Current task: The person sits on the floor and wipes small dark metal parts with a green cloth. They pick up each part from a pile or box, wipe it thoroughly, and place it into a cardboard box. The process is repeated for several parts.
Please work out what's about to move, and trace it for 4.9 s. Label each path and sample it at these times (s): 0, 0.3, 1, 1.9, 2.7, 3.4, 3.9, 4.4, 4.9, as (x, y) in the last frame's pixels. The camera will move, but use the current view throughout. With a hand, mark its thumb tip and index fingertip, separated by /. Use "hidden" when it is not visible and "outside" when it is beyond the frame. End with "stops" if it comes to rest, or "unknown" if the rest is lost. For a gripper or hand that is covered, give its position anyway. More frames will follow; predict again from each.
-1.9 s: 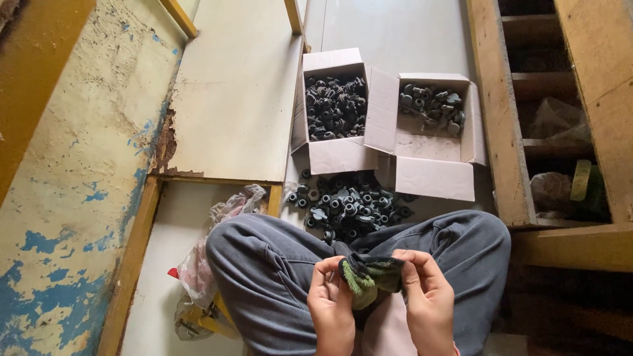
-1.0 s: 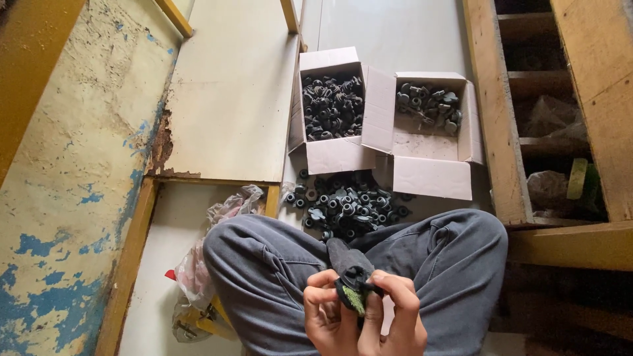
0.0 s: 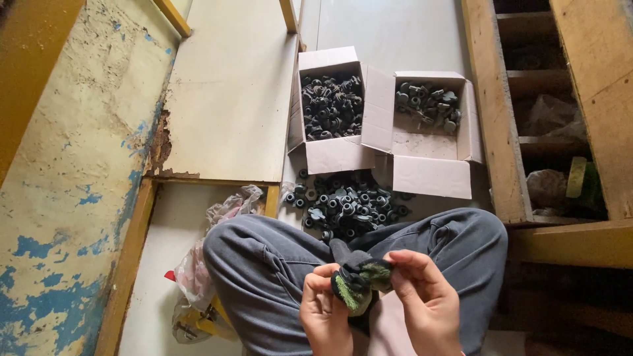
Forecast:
small dark metal part: (348, 275) (351, 274) hidden (349, 295) (353, 295) (356, 298) (360, 299) (355, 300) (345, 294)
left hand: (345, 285)/(335, 291) (354, 291)/(346, 298) (350, 295)/(335, 299) (353, 298)/(334, 305) (335, 293)/(334, 309) (341, 290)/(339, 304) (351, 297)/(338, 299) (354, 289)/(340, 294) (339, 288)/(327, 290)
right hand: (395, 274)/(392, 259) (374, 284)/(366, 285) (366, 298)/(360, 297) (371, 300)/(360, 302) (368, 299)/(364, 293) (374, 301)/(370, 296) (385, 288)/(386, 286) (366, 304)/(367, 294) (369, 292)/(367, 283)

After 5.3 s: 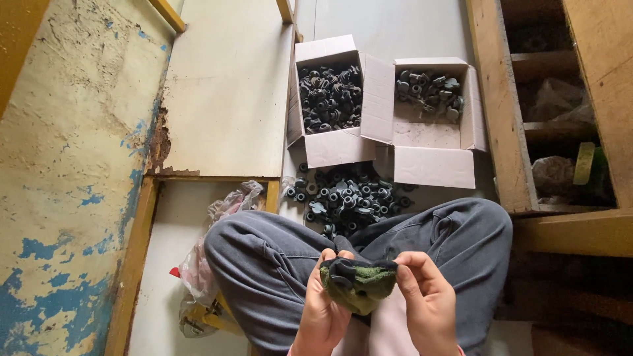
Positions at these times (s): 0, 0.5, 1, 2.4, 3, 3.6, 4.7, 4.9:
green and dark grey cloth: (358, 280) (350, 277) (346, 268) (352, 273) (362, 273) stops
small dark metal part: (342, 282) (348, 277) (350, 281) (360, 292) hidden hidden hidden hidden
left hand: (330, 262)/(332, 271) (349, 282)/(339, 271) (337, 282)/(343, 286) (357, 295)/(354, 298) (362, 289)/(361, 271) (360, 285)/(355, 286) (366, 294)/(360, 275) (369, 295)/(358, 282)
right hand: (400, 269)/(397, 266) (382, 293)/(379, 285) (359, 301)/(359, 297) (379, 284)/(382, 292) (385, 289)/(387, 285) (384, 305)/(381, 302) (389, 290)/(384, 285) (389, 288)/(382, 288)

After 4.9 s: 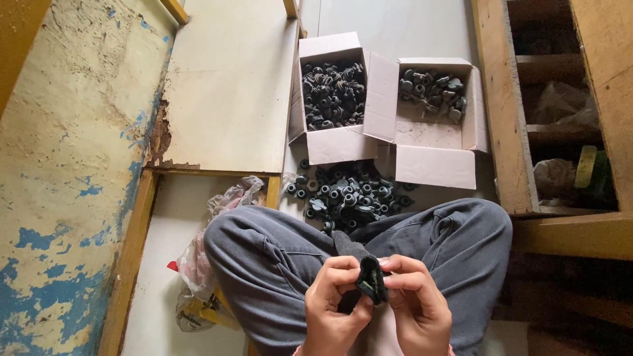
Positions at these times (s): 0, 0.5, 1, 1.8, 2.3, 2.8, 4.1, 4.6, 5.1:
green and dark grey cloth: (366, 273) (368, 276) (368, 273) (378, 276) (370, 277) (363, 277) (366, 294) (360, 286) (359, 285)
small dark metal part: hidden hidden hidden (380, 292) (361, 267) (366, 277) (368, 280) (364, 269) (363, 267)
left hand: (370, 293)/(360, 280) (372, 287)/(359, 291) (363, 279)/(353, 287) (369, 286)/(372, 283) (347, 271)/(346, 274) (358, 276)/(358, 271) (357, 274)/(353, 285) (353, 269)/(347, 279) (352, 268)/(348, 272)
right hand: (391, 287)/(384, 286) (392, 299)/(388, 298) (394, 289)/(389, 280) (400, 295)/(401, 291) (404, 284)/(380, 274) (381, 302)/(380, 288) (395, 268)/(382, 267) (392, 286)/(378, 283) (387, 285)/(376, 281)

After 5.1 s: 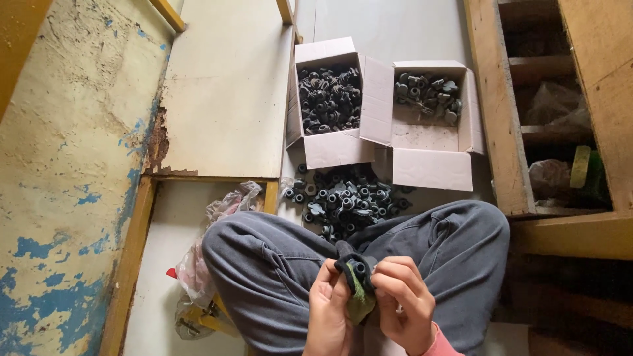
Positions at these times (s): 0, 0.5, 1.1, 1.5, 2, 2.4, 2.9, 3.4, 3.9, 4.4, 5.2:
green and dark grey cloth: (356, 286) (359, 286) (363, 277) (377, 273) (357, 284) (368, 278) (357, 277) (356, 283) (358, 285) (356, 287) (360, 281)
small dark metal part: (360, 268) (365, 269) (370, 284) (370, 289) (369, 288) (373, 282) (360, 287) (363, 290) (363, 292) (362, 293) (362, 297)
left hand: (349, 270)/(345, 274) (352, 278)/(351, 267) (363, 291)/(353, 289) (359, 290)/(355, 267) (348, 291)/(350, 290) (364, 301)/(360, 271) (362, 297)/(355, 288) (363, 303)/(349, 293) (363, 297)/(354, 293) (356, 285)/(351, 289) (352, 284)/(346, 291)
right hand: (383, 285)/(372, 281) (392, 279)/(380, 273) (401, 299)/(387, 291) (406, 264)/(394, 264) (383, 280)/(377, 281) (389, 281)/(381, 269) (395, 296)/(372, 293) (386, 290)/(377, 292) (383, 296)/(375, 300) (382, 282)/(370, 286) (391, 269)/(382, 275)

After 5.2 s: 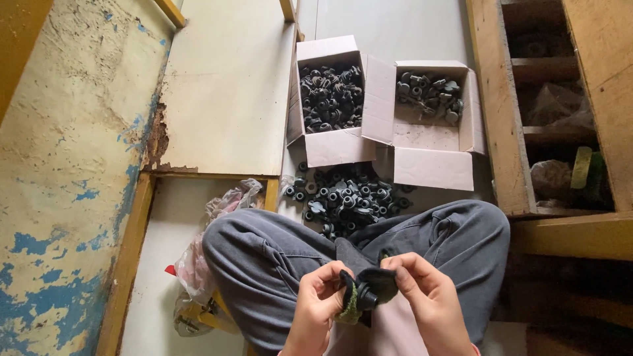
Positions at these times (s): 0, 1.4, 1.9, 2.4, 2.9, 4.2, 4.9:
green and dark grey cloth: (364, 280) (364, 290) (361, 283) (368, 275) (361, 273) (365, 267) (374, 278)
small dark metal part: (366, 297) (374, 293) (369, 276) (373, 284) (362, 283) (367, 286) (353, 280)
left hand: (356, 283)/(350, 290) (362, 292)/(360, 293) (346, 272)/(354, 262) (360, 284)/(366, 268) (343, 270)/(352, 287) (366, 291)/(367, 274) (351, 294)/(349, 271)
right hand: (395, 269)/(386, 275) (394, 287)/(380, 280) (385, 288)/(377, 263) (375, 299)/(383, 285) (376, 297)/(384, 291) (403, 269)/(381, 267) (396, 288)/(393, 286)

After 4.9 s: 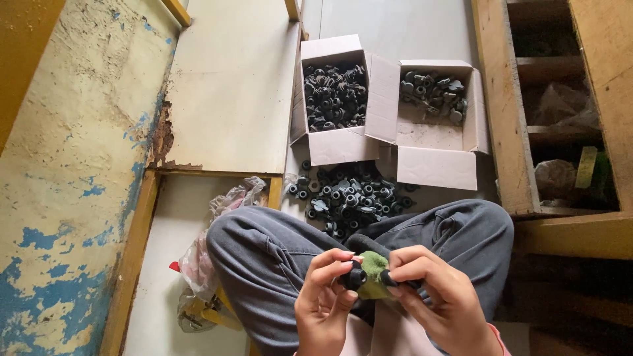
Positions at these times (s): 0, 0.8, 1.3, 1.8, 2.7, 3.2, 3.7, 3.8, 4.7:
green and dark grey cloth: (375, 275) (371, 267) (369, 262) (372, 264) (369, 260) (369, 271) (372, 265) (369, 264) (371, 279)
small dark metal part: (354, 276) (354, 281) (354, 281) (356, 282) (357, 280) (361, 284) (354, 280) (354, 284) (311, 254)
left hand: (352, 290)/(350, 267) (357, 289)/(354, 274) (351, 291)/(352, 267) (355, 286)/(357, 268) (348, 291)/(358, 263) (361, 291)/(373, 282) (355, 294)/(354, 268) (364, 294)/(355, 278) (307, 265)/(298, 250)
right hand: (397, 285)/(394, 283) (378, 284)/(384, 273) (384, 297)/(380, 277) (380, 293)/(385, 259) (387, 302)/(390, 305) (379, 276)/(396, 259) (376, 300)/(403, 295) (381, 295)/(406, 280) (392, 287)/(390, 279)

